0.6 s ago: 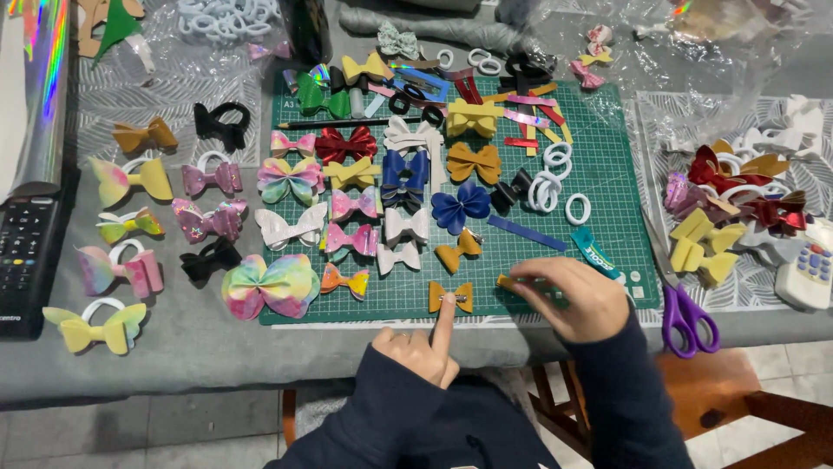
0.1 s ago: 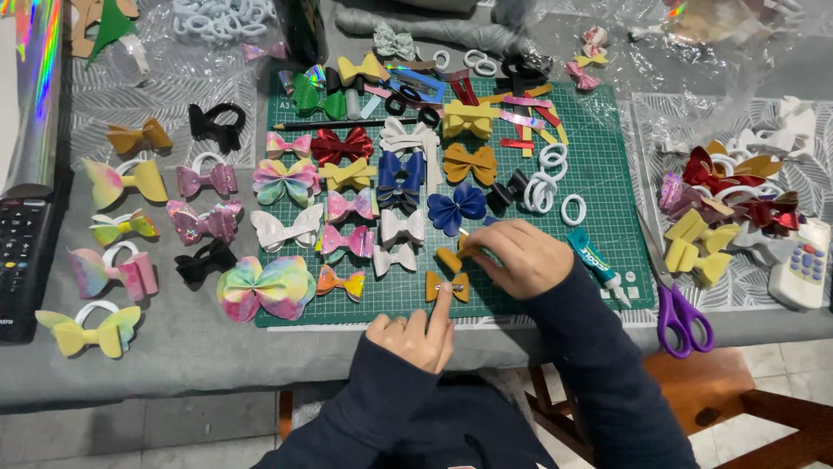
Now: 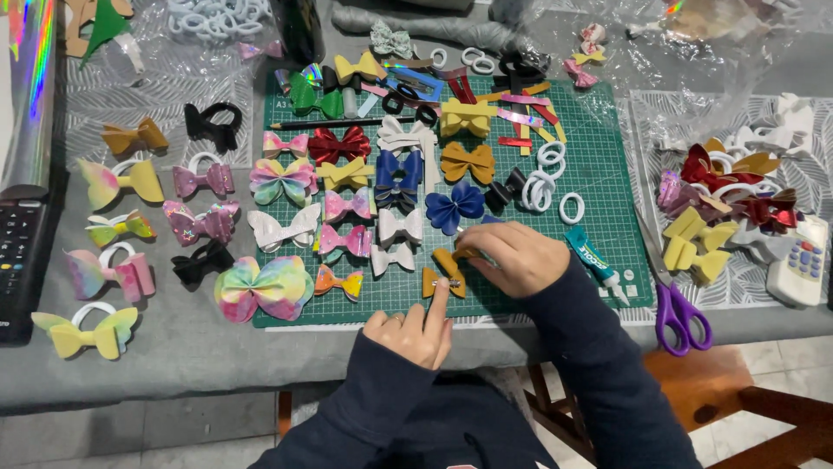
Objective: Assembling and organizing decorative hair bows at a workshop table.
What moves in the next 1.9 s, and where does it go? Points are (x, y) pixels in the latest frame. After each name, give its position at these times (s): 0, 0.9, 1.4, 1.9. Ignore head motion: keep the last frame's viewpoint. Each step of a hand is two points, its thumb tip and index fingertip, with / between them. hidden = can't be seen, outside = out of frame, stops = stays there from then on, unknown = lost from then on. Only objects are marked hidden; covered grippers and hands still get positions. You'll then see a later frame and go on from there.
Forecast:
small mustard bow: (452, 261) (431, 314) (439, 305) (446, 299)
left hand: (446, 321)/(443, 280) (445, 314)/(434, 310) (436, 322)/(429, 293) (447, 314)/(445, 288)
right hand: (473, 257)/(466, 241) (466, 317)/(458, 299) (465, 267)/(466, 253) (478, 239)/(478, 231)

